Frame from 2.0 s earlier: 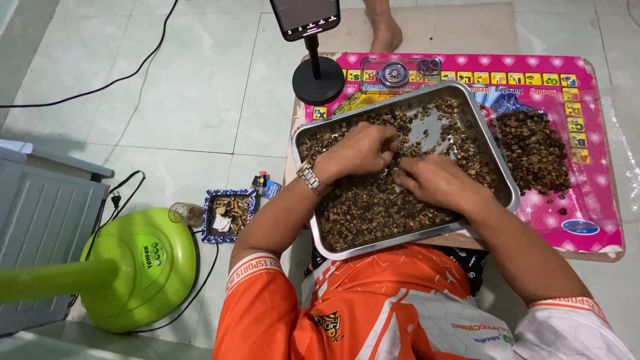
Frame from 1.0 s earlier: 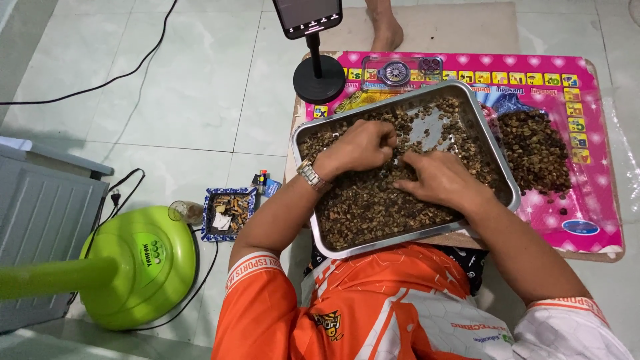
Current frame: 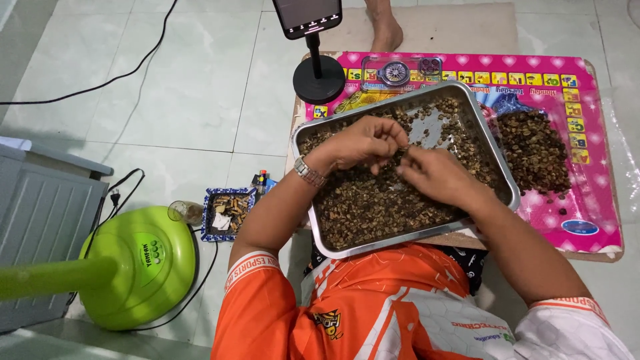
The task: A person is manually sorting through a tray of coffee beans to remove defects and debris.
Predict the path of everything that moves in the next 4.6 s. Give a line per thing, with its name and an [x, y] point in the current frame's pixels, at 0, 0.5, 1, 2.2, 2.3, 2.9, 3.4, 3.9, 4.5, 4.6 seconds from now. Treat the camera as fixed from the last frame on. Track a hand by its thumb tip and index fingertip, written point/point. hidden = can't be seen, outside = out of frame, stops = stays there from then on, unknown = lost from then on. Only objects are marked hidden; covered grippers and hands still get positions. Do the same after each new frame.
left hand: [390, 151]/[402, 145] [386, 162]/[391, 150] [384, 186]/[382, 182] [380, 183]/[378, 182] [386, 178]/[383, 178] [383, 187]/[384, 180] [392, 170]/[386, 173] [385, 196]/[386, 187] [395, 156]/[393, 161] [399, 168]/[387, 166]
right hand: [406, 173]/[408, 171] [411, 170]/[414, 170] [410, 183]/[408, 173] [405, 174]/[410, 173] [406, 167]/[412, 169] [399, 188]/[398, 184] [404, 184]/[401, 184] [409, 174]/[409, 178] [408, 171]/[407, 169] [405, 173]/[403, 159]

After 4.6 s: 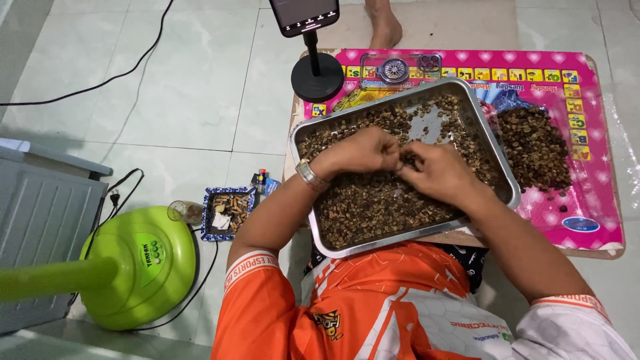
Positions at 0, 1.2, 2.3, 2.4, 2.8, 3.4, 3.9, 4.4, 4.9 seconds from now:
left hand: [398, 166]/[386, 164] [393, 185]/[388, 180] [502, 109]/[484, 133] [527, 89]/[516, 119] [583, 102]/[576, 104] [374, 109]/[365, 103] [371, 106]/[368, 107] [383, 156]/[384, 149] [391, 144]/[399, 144]
right hand: [405, 170]/[403, 157] [407, 185]/[417, 182] [610, 127]/[595, 147] [600, 119]/[582, 139] [530, 164]/[536, 167] [495, 151]/[495, 157] [489, 152]/[496, 155] [432, 144]/[434, 131] [416, 152]/[416, 151]

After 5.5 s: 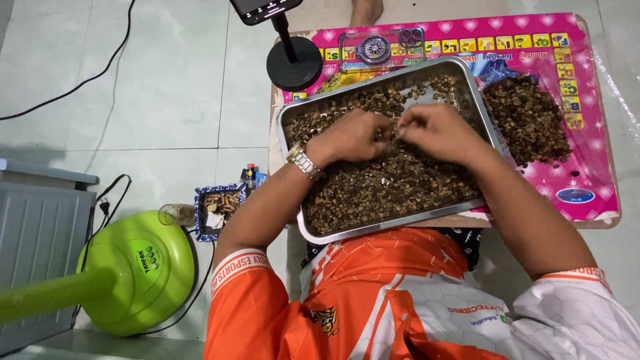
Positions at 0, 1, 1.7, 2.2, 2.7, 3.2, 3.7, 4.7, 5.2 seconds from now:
left hand: [387, 145]/[385, 142] [373, 142]/[370, 137] [381, 138]/[377, 140] [368, 135]/[377, 139] [378, 146]/[371, 143] [369, 167]/[369, 165] [383, 133]/[377, 140] [379, 147]/[370, 154] [375, 165]/[370, 158]
right hand: [407, 138]/[403, 132] [395, 144]/[396, 144] [386, 159]/[382, 147] [382, 167]/[383, 160] [380, 169]/[383, 169] [401, 124]/[399, 137] [376, 177]/[377, 166] [387, 168]/[390, 162] [390, 143]/[393, 149]

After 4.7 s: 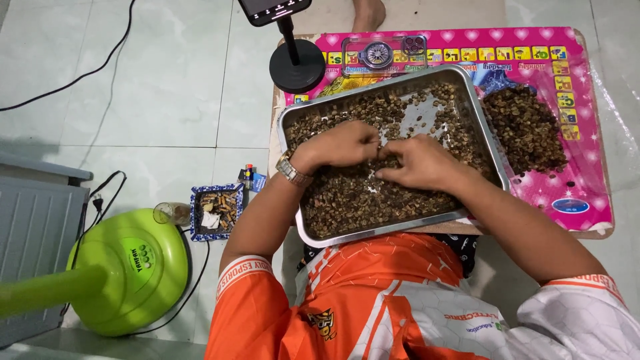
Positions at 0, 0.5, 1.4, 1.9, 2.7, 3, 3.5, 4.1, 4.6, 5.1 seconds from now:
left hand: [378, 150]/[369, 157] [374, 168]/[370, 161] [374, 144]/[370, 145] [373, 159]/[375, 159] [361, 168]/[355, 164] [403, 140]/[404, 141] [400, 124]/[410, 118] [339, 160]/[346, 151] [354, 197]/[350, 187] [356, 197]/[356, 183]
right hand: [386, 171]/[389, 166] [390, 147]/[391, 153] [387, 152]/[389, 146] [398, 151]/[397, 151] [389, 144]/[388, 159] [403, 123]/[398, 144] [447, 98]/[447, 128] [515, 117]/[518, 114] [396, 202]/[399, 182] [376, 197]/[378, 189]

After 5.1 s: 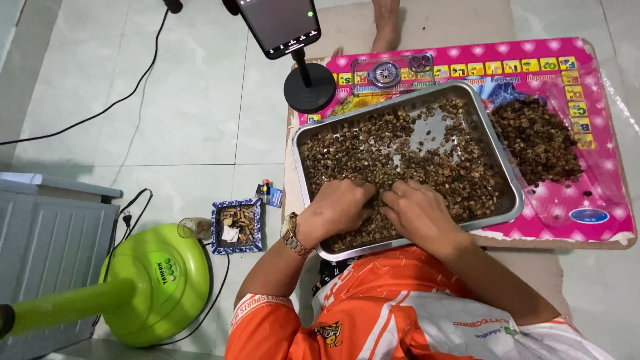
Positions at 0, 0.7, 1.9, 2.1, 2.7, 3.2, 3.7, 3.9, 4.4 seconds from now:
left hand: [366, 211]/[366, 197] [366, 205]/[363, 194] [360, 195]/[365, 190] [356, 217]/[359, 201] [379, 183]/[386, 178] [366, 220]/[368, 208] [398, 185]/[405, 180] [374, 182]/[380, 173] [377, 186]/[382, 184]
right hand: [386, 210]/[388, 202] [381, 210]/[385, 197] [384, 203]/[388, 196] [382, 210]/[384, 201] [399, 186]/[396, 182] [421, 163]/[404, 174] [413, 157]/[395, 172] [404, 179]/[403, 175] [404, 189]/[401, 185]

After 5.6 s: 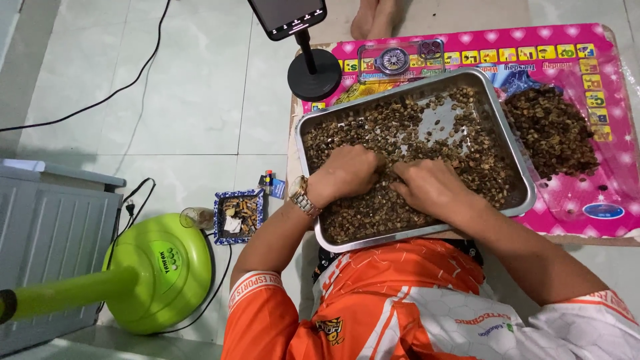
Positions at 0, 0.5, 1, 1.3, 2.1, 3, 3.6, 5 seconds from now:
left hand: [376, 177]/[370, 172] [385, 120]/[384, 132] [380, 163]/[381, 157] [383, 165]/[380, 164] [381, 163]/[380, 158] [380, 158]/[380, 152] [379, 135]/[372, 137] [389, 145]/[382, 148]
right hand: [400, 187]/[400, 176] [425, 127]/[417, 140] [409, 158]/[411, 148] [409, 164]/[404, 162] [403, 160]/[400, 154] [396, 161]/[397, 163] [413, 138]/[411, 149] [409, 144]/[411, 148]

